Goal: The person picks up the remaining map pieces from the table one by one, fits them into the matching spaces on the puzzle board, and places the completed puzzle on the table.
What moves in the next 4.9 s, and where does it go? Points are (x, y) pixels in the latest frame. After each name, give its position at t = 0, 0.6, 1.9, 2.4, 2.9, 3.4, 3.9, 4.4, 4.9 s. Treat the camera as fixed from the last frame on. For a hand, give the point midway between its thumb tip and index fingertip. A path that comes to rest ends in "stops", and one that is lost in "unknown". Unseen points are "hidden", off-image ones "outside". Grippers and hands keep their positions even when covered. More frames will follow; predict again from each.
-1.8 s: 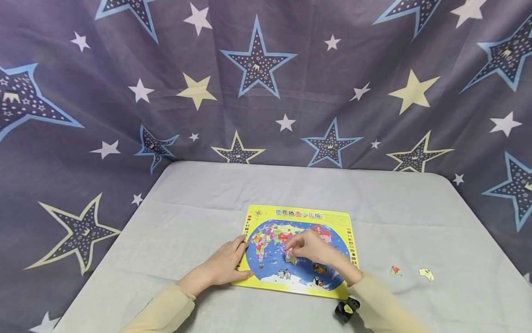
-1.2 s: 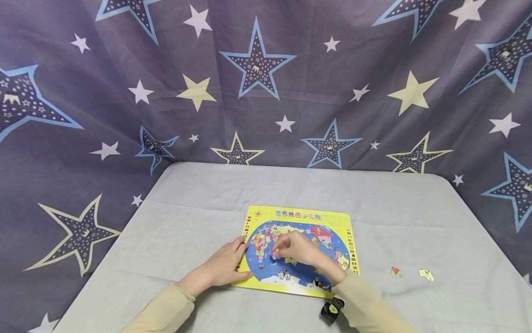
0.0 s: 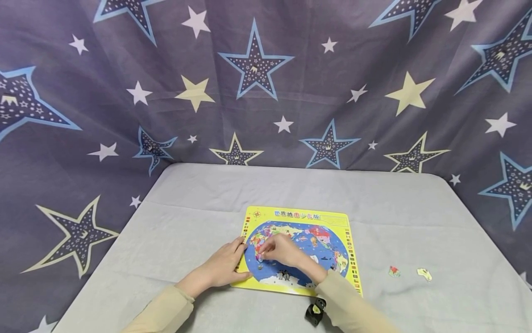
right hand: (255, 254) (254, 256) (253, 257) (253, 258) (252, 257) (253, 256) (256, 255) (269, 252) (282, 250)

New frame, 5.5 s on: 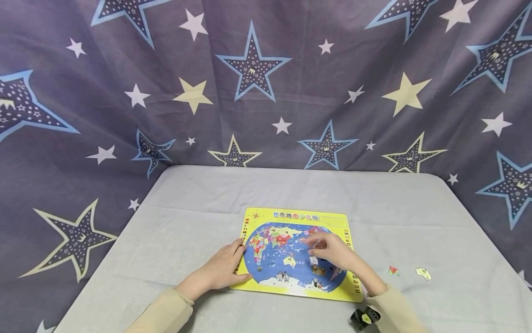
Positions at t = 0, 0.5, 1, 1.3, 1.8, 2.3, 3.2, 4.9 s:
right hand: (300, 247) (316, 247) (330, 247) (339, 246) (356, 247) (368, 253) (384, 265) (384, 271)

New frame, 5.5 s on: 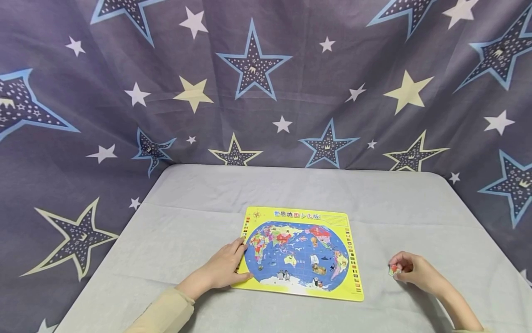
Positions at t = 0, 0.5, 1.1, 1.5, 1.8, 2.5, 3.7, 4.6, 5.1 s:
red and green map piece: (394, 270) (393, 270) (390, 271) (386, 269) (380, 267) (362, 259) (334, 250) (310, 247) (299, 247)
right hand: (384, 270) (383, 270) (381, 268) (377, 266) (372, 264) (354, 258) (326, 248) (303, 246) (292, 246)

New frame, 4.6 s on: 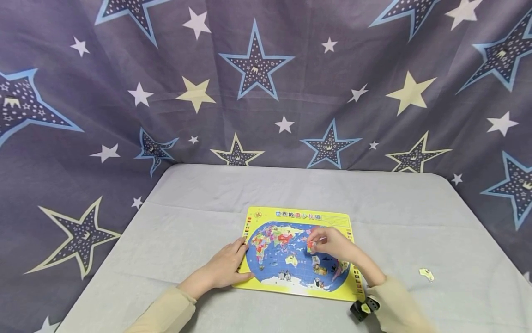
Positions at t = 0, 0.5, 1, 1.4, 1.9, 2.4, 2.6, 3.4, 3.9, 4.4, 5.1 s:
red and green map piece: (312, 247) (300, 247) (289, 247) (282, 248) (275, 248) (269, 248) (266, 249) (262, 249) stops
right hand: (304, 246) (293, 246) (281, 247) (275, 246) (269, 246) (263, 247) (261, 247) (256, 247) stops

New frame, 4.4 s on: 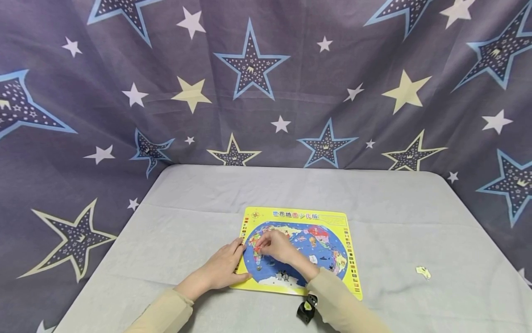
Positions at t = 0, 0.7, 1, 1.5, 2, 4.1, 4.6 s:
right hand: (252, 248) (251, 249) (251, 249) (251, 249) (251, 250) (291, 240) (310, 238)

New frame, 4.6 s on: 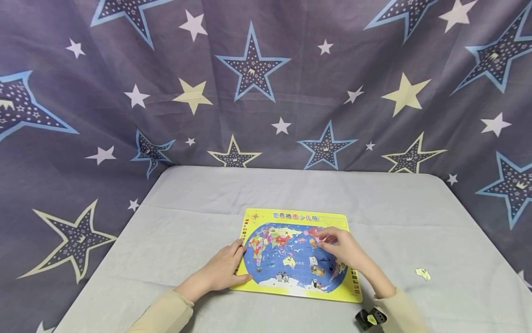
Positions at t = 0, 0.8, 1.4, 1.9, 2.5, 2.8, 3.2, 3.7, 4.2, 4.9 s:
right hand: (311, 239) (345, 239) (367, 243) (385, 248) (401, 256) (406, 261) (411, 267) (413, 271) stops

